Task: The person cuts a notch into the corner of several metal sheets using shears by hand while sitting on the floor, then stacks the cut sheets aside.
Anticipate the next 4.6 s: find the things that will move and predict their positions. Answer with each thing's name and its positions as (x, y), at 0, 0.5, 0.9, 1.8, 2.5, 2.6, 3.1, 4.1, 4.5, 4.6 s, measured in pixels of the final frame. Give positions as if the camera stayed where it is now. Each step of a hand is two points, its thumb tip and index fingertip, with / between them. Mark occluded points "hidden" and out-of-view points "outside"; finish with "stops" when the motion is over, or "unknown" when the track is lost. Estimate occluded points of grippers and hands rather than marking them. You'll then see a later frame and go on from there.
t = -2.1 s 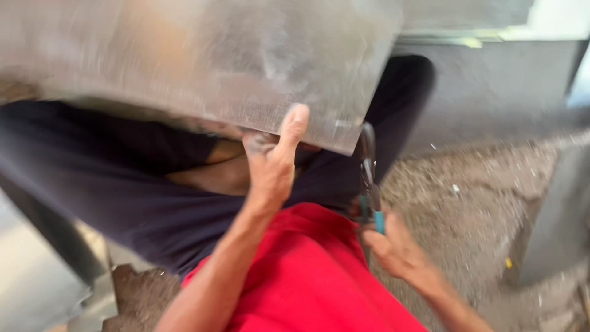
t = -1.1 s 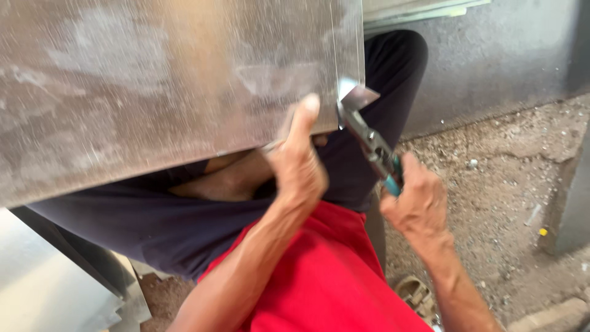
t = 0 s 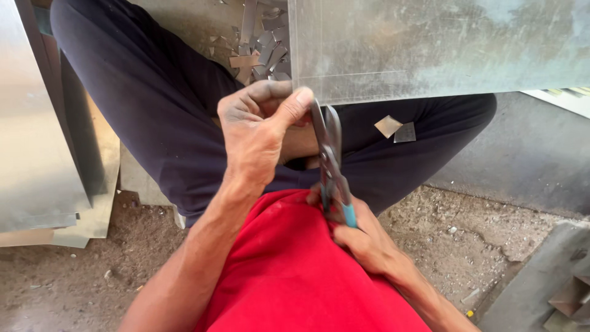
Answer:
metal shears with teal handles: (333, 168) (343, 157) (342, 168) (432, 199) (400, 194) (399, 200) (364, 192) stops
galvanized metal sheet: (433, 48) (434, 58) (431, 60) (367, 45) outside outside outside outside stops
left hand: (305, 93)/(303, 89) (319, 104)/(318, 101) (317, 69)/(301, 98) (465, 158)/(461, 147) (473, 138)/(458, 126) (474, 144)/(461, 128) (264, 79)/(260, 111) outside (97, 89)/(84, 74) (195, 30)/outside
right hand: (342, 235)/(317, 199) (345, 223)/(329, 191) (344, 214)/(341, 212) (414, 241)/(412, 202) (398, 225)/(410, 210) (396, 226)/(413, 209) (414, 119)/(412, 111) (203, 175)/(205, 168) (343, 183)/(351, 172) (340, 181)/(346, 170)

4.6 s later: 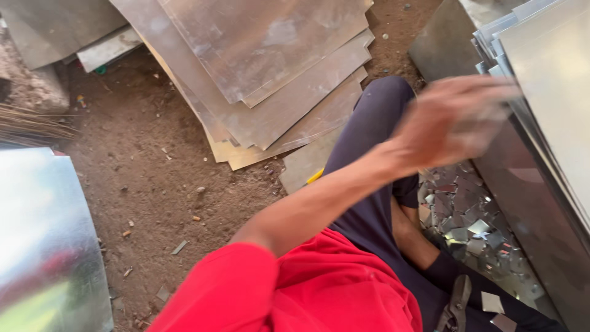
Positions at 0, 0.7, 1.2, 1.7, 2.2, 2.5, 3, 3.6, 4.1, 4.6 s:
metal shears with teal handles: (455, 307) (455, 307) (472, 259) (472, 239) (464, 238) (461, 254) (505, 313) (496, 305) (497, 324) (479, 298)
galvanized metal sheet: (553, 92) (568, 134) outside outside outside outside outside outside outside outside
left hand: (486, 112)/(503, 83) (500, 109)/(487, 84) (491, 173)/(489, 177) (503, 184)/(504, 179) (510, 168)/(495, 171) (534, 142)/(499, 167) (566, 282)/(563, 275) outside (572, 302)/(566, 289) (506, 181)/(502, 180)
right hand: (444, 272)/(450, 268) (448, 274)/(446, 266) (439, 302)/(433, 279) (447, 298)/(437, 244) (444, 285)/(439, 274) (457, 314)/(448, 300) outside/(465, 297) (454, 320)/(463, 309) outside (440, 324)/(432, 308)

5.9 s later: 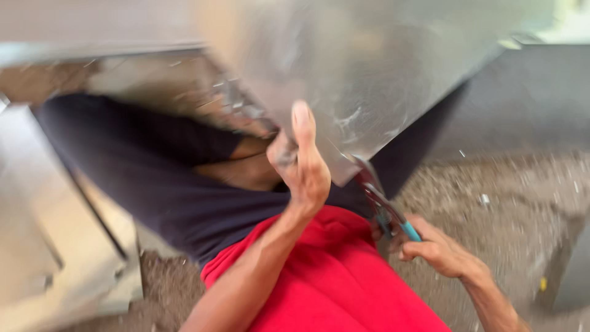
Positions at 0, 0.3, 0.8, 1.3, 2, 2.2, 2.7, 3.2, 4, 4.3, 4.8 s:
metal shears with teal handles: (380, 200) (428, 202) (420, 182) (413, 184) (387, 190) (406, 188) (330, 197) (316, 189) (368, 200) (382, 197) (402, 184)
galvanized metal sheet: (355, 69) (307, 66) (325, 75) (310, 61) (273, 38) (318, 43) (317, 48) (309, 79) (269, 82) (275, 79) (299, 86)
left hand: (314, 109)/(316, 139) (419, 140)/(415, 133) (426, 138)/(421, 128) (412, 129)/(408, 121) (315, 107)/(330, 102) (297, 136)/(307, 132) (241, 169)/(234, 143) (245, 170)/(239, 143) (274, 127)/(281, 160) (381, 138)/(378, 130) (403, 140)/(402, 133)
right hand: (399, 250)/(377, 224) (397, 251)/(385, 212) (399, 238)/(393, 194) (407, 218)/(410, 212) (373, 233)/(372, 227) (381, 232)/(376, 223) (350, 259)/(321, 227) (342, 250)/(313, 216) (383, 250)/(364, 234) (370, 250)/(358, 213) (388, 233)/(380, 219)

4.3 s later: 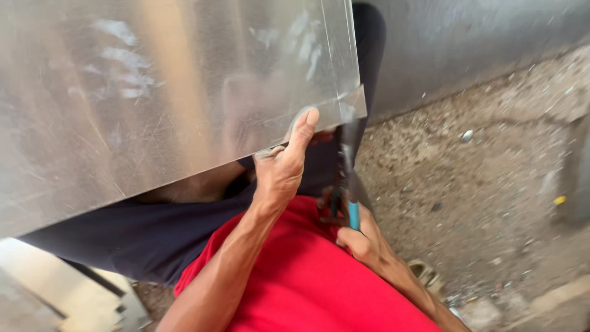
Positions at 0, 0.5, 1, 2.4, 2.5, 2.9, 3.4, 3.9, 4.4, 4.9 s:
metal shears with teal handles: (346, 175) (361, 157) (368, 170) (286, 175) (289, 176) (327, 175) (370, 154) (375, 145) (361, 168) (332, 184)
galvanized metal sheet: (175, 92) (268, 76) (177, 127) outside outside outside (231, 63) (246, 62) (59, 92) outside
left hand: (312, 120)/(311, 111) (339, 114)/(339, 105) (348, 108)/(333, 99) (205, 162)/(210, 155) (207, 162)/(212, 160) (187, 112)/(221, 127) (359, 99)/(356, 88) (362, 98)/(360, 88) (339, 113)/(330, 103) (190, 134)/(196, 122)
right hand: (343, 233)/(326, 196) (356, 212)/(346, 199) (373, 209)/(374, 202) (313, 233)/(304, 218) (315, 230)/(311, 222) (356, 220)/(338, 205) (351, 214)/(344, 170) (359, 194)/(353, 182) (364, 195)/(370, 179) (337, 64)/(331, 54)

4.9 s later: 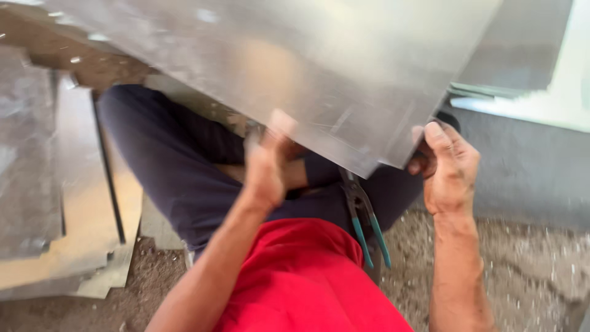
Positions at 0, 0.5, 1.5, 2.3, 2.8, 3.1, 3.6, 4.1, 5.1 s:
metal shears with teal handles: (360, 210) (360, 210) (352, 204) (344, 179) (311, 181) (318, 183) (321, 190) (393, 202) (397, 208)
galvanized metal sheet: (300, 65) (162, 115) (51, 192) stops
galvanized metal sheet: (516, 41) (516, 41) (329, 19) (390, 45) (390, 66) (387, 76) (370, 85) (263, 91) (244, 81)
left hand: (306, 132)/(309, 126) (135, 227)/(137, 218) (53, 18)/(43, 22) (250, 137)/(253, 134) (248, 143)/(255, 138) (248, 148)/(255, 143) (243, 94)/(254, 113) (406, 141)/(404, 136) (410, 129)/(403, 129)
right hand: (435, 134)/(426, 126) (259, 182)/(264, 176) (352, 249)/(379, 242) (338, 235)/(324, 219) (316, 247)/(296, 206) (321, 239)/(310, 225) (343, 241)/(339, 237) (381, 252)/(369, 215) (403, 238)/(406, 231)

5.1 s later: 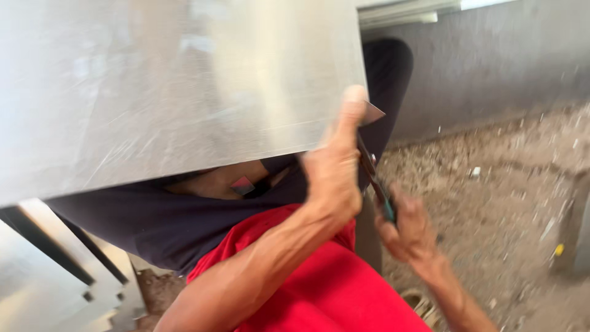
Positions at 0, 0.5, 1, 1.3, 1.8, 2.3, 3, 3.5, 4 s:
metal shears with teal handles: (375, 180) (372, 177) (295, 197) (277, 195) (294, 195) (353, 193) (380, 168) (387, 194) (370, 187)
galvanized metal sheet: (180, 88) (141, 95) (261, 69) (252, 76) (249, 84) (217, 72) (255, 81) (228, 75) (170, 83)
left hand: (352, 113)/(347, 109) (44, 185)/(64, 169) (187, 169)/(193, 163) (200, 174)/(204, 165) (195, 160)/(193, 165) (261, 124)/(274, 140) (375, 124)/(374, 114) (389, 109)/(388, 107) (46, 155)/(52, 139)
right hand: (385, 214)/(387, 205) (359, 222)/(355, 219) (317, 268)/(289, 233) (298, 270)/(275, 228) (312, 254)/(308, 248) (369, 251)/(345, 222) (363, 225)/(355, 192) (392, 228)/(394, 221) (366, 228)/(363, 224)

